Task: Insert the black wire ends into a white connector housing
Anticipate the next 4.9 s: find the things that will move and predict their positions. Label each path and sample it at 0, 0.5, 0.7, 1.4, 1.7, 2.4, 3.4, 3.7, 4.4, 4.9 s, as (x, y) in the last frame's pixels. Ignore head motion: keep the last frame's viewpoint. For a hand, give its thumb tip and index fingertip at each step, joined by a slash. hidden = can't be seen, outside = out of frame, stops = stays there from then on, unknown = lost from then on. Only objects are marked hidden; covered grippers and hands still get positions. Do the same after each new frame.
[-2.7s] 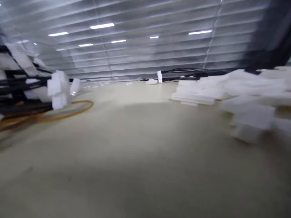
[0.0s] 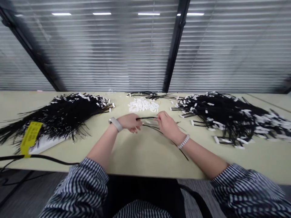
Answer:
black wire bundle with white end connector: (154, 123) (159, 122) (162, 126) (162, 135) (161, 136) (160, 138) (158, 139) (157, 138) (153, 141) (153, 141)
white connector housing: (148, 121) (148, 121) (148, 121) (149, 120) (145, 123) (142, 129) (139, 127) stops
left hand: (145, 124)/(141, 127) (150, 120)/(147, 123) (145, 126)/(145, 129) (144, 130)/(143, 130) (144, 131)/(143, 132) (145, 131)/(143, 134) (143, 129)/(142, 133) stops
right hand: (155, 121)/(157, 120) (167, 126)/(168, 130) (175, 130)/(178, 130) (147, 116)/(144, 116) (143, 118)/(144, 122) (140, 126)/(141, 127) (161, 120)/(159, 123) (174, 95)/(172, 89) (149, 120)/(150, 123) (150, 119)/(149, 122)

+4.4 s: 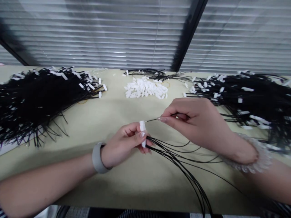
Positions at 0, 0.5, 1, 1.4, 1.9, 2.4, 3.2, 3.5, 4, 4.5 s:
black wire bundle with white end connector: (169, 154) (168, 155) (167, 160) (165, 168) (167, 155) (171, 150) (171, 153) (169, 148) (169, 147) (167, 157)
white connector housing: (142, 126) (143, 126) (144, 128) (145, 135) (137, 124) (135, 122) (141, 126) (140, 124) (140, 124) (144, 129)
left hand: (148, 134)/(147, 138) (149, 134)/(146, 139) (150, 136)/(147, 142) (153, 143)/(148, 149) (145, 128)/(144, 135) (146, 126)/(142, 133) (149, 132)/(146, 138) (148, 129)/(145, 136) (149, 130)/(145, 137) (152, 137)/(148, 144)
right hand: (162, 118)/(164, 123) (165, 116)/(163, 121) (168, 120)/(166, 126) (165, 122)/(162, 127) (155, 140)/(162, 146) (155, 130)/(161, 135) (157, 132)/(161, 138) (176, 120)/(176, 128) (247, 51)/(258, 13) (157, 123)/(161, 131)

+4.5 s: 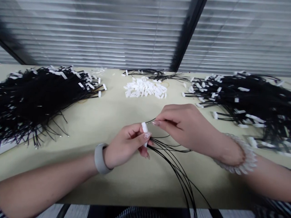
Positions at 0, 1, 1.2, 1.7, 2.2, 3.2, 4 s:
black wire bundle with white end connector: (167, 154) (166, 156) (166, 156) (165, 157) (164, 159) (164, 148) (163, 139)
white connector housing: (145, 127) (148, 131) (147, 130) (146, 130) (146, 130) (142, 124) (140, 119)
left hand: (152, 135)/(148, 142) (153, 138)/(148, 145) (153, 138)/(148, 144) (152, 138)/(149, 145) (152, 139)/(148, 144) (150, 130)/(148, 135) (147, 126)/(146, 130)
right hand: (157, 121)/(161, 129) (155, 124)/(165, 133) (156, 124)/(163, 132) (162, 126)/(158, 129) (160, 126)/(161, 132) (162, 142)/(165, 148) (168, 133)/(168, 142)

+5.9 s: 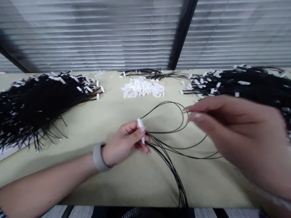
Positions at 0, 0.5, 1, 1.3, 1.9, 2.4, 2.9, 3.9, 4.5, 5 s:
black wire bundle with white end connector: (164, 145) (162, 157) (161, 158) (162, 158) (161, 160) (164, 149) (160, 143) (168, 140) (165, 150) (165, 150)
white connector housing: (140, 124) (146, 132) (146, 133) (146, 132) (148, 134) (144, 127) (140, 123) (142, 124) (146, 130) (148, 134)
left hand: (147, 129)/(145, 134) (152, 140)/(148, 147) (154, 140)/(149, 147) (153, 141)/(149, 148) (153, 142)/(150, 150) (150, 134)/(147, 140) (148, 130)/(145, 136) (148, 130)/(147, 135) (152, 138)/(150, 145) (154, 140)/(149, 149)
right hand: (195, 112)/(191, 107) (161, 127)/(158, 133) (161, 127)/(158, 133) (161, 128)/(158, 134) (160, 130)/(160, 136) (167, 127)/(171, 132) (158, 138)/(165, 148) (218, 101)/(213, 89) (167, 128)/(163, 123) (167, 128)/(162, 123)

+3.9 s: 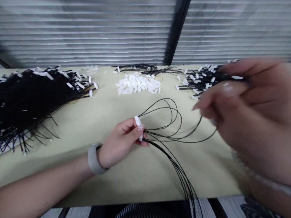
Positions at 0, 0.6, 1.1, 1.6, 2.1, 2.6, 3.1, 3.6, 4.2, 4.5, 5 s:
black wire bundle with white end connector: (165, 136) (162, 146) (162, 147) (161, 149) (161, 131) (159, 124) (156, 123) (162, 136) (160, 139) stops
white connector housing: (138, 121) (142, 127) (145, 130) (145, 130) (132, 117) (129, 115) (129, 113) (138, 121) (139, 124) stops
left hand: (145, 127)/(144, 132) (149, 135)/(146, 142) (151, 137)/(146, 145) (152, 136)/(147, 145) (139, 123)/(139, 129) (138, 118)/(136, 124) (135, 116)/(134, 122) (146, 128)/(143, 134) (147, 130)/(142, 139) (148, 133)/(144, 142) (148, 131)/(142, 139)
right hand: (216, 94)/(211, 81) (164, 124)/(159, 119) (163, 124)/(159, 119) (160, 122)/(157, 117) (172, 118)/(177, 123) (180, 113)/(178, 115) (227, 89)/(238, 72) (170, 117)/(163, 115) (167, 120)/(161, 124) (167, 121)/(160, 125) (164, 128)/(153, 128)

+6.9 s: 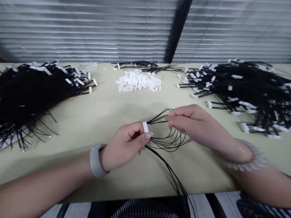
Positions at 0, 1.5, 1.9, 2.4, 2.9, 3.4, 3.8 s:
black wire bundle with white end connector: (165, 139) (161, 119) (162, 119) (165, 135) (166, 137) (165, 140) (164, 142)
white connector housing: (145, 127) (128, 114) (130, 114) (141, 121) stops
left hand: (152, 135)/(147, 143) (139, 117)/(138, 122) (140, 118)/(138, 123) (147, 128)/(145, 136) (145, 128)/(148, 133) (146, 129)/(148, 136) (148, 128)/(146, 135)
right hand: (167, 121)/(171, 131) (169, 118)/(169, 120) (173, 115)/(171, 114) (188, 122)/(186, 99) (175, 122)/(175, 129) (175, 123)/(172, 130) (175, 127)/(171, 133)

